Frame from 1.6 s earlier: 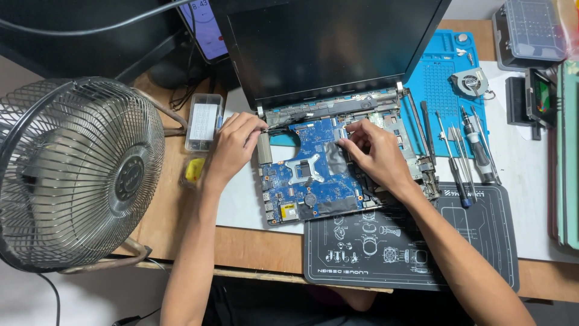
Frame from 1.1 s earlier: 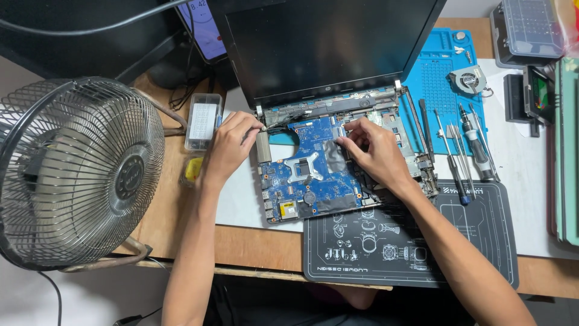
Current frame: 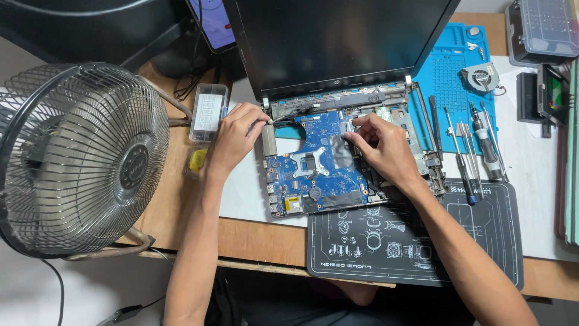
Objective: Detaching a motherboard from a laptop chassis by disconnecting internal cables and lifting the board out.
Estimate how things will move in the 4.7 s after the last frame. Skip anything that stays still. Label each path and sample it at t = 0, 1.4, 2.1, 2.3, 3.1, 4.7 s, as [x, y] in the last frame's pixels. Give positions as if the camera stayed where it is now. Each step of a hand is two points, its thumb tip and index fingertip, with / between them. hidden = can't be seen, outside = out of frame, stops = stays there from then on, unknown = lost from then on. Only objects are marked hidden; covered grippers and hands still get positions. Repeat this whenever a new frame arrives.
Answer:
right hand: [349, 137]/[353, 126] [350, 136]/[353, 125] [353, 133]/[359, 141] stops

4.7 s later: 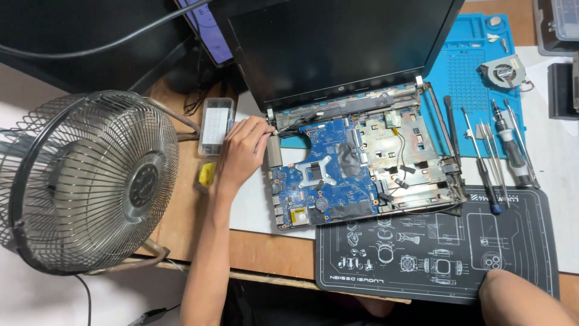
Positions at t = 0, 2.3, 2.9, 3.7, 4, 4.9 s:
display cable with silver connector: [298, 125] [302, 120] [292, 118] stops

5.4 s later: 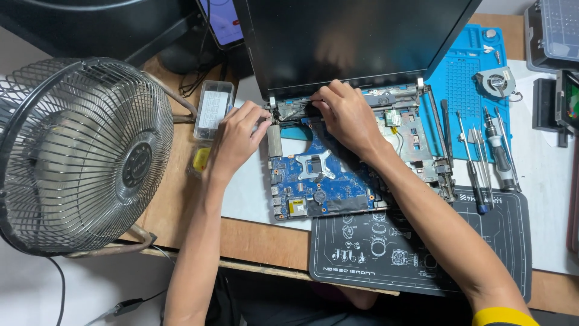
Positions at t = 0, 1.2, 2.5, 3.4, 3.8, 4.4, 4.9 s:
display cable with silver connector: [298, 109] [296, 110] [298, 110] [292, 114] [296, 112] [275, 88] [279, 91]
left hand: [271, 121]/[270, 117] [270, 120]/[269, 119] [271, 120]/[272, 113] [267, 122]/[275, 109] [274, 118]/[278, 117] [266, 112]/[271, 107] [266, 117]/[279, 130]
right hand: [320, 104]/[315, 103] [318, 103]/[314, 103] [319, 102]/[314, 102] [308, 116]/[305, 109] [309, 114]/[305, 107] [321, 114]/[316, 116] [313, 131]/[301, 130]

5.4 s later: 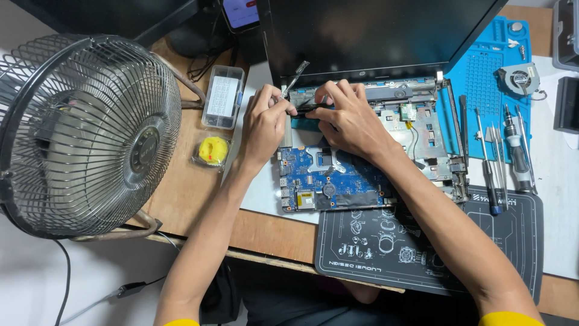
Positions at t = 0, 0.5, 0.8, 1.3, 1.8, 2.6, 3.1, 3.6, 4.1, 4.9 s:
display cable with silver connector: [294, 79] [292, 78] [288, 71] [298, 80] [294, 80] [283, 74] [282, 74] [297, 82] [311, 90] [307, 105]
left hand: [279, 106]/[291, 120] [280, 105]/[291, 118] [278, 99]/[286, 97] [280, 102]/[290, 103] [280, 104]/[290, 117] [275, 104]/[286, 113] [276, 99]/[282, 103] [276, 99]/[286, 108] [270, 99]/[286, 114] [272, 104]/[288, 117]
right hand: [326, 121]/[315, 120] [323, 119]/[313, 121] [318, 121]/[306, 117] [329, 98]/[323, 93] [328, 100]/[321, 95] [316, 117]/[305, 116] [315, 112]/[312, 108] [314, 117]/[301, 115] [319, 112]/[308, 109] [320, 117]/[319, 116]

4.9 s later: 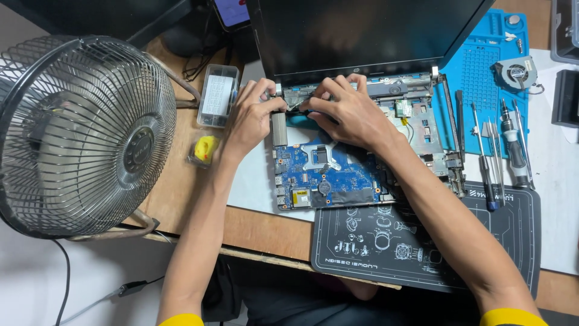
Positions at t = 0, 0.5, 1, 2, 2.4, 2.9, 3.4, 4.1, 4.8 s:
display cable with silver connector: [301, 102] [300, 101] [302, 100] [305, 90] stops
thin black power cable: [297, 112] [297, 112] [297, 112] [306, 103] [307, 104] [311, 103] stops
left hand: [266, 101]/[282, 115] [266, 108]/[285, 114] [270, 114]/[287, 117] [274, 114]/[291, 114] [275, 114]/[291, 116] [275, 115]/[292, 116] [280, 115]/[301, 115] stops
right hand: [314, 114]/[313, 113] [312, 115]/[308, 113] [316, 112]/[314, 102] [331, 98]/[323, 96] [334, 105]/[327, 98] [332, 99]/[324, 90] [335, 105]/[330, 98] [337, 102]/[338, 103] [336, 103]/[332, 103]

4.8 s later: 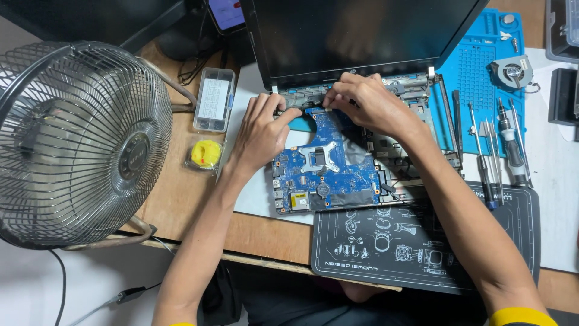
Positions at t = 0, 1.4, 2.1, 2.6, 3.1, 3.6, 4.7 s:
thin black power cable: [311, 106] [311, 105] [312, 106] [311, 106] [324, 104] [331, 108] [328, 108]
left hand: [279, 119]/[297, 117] [325, 146]/[328, 139] [321, 147]/[325, 143] [324, 143]/[330, 131] [327, 133]/[330, 114] [323, 121]/[326, 114] [324, 111]/[320, 110]
right hand: [333, 106]/[329, 107] [344, 106]/[333, 112] [341, 116]/[335, 118] [337, 106]/[330, 111] [344, 105]/[334, 105] [343, 110]/[339, 96] [337, 112]/[339, 103]

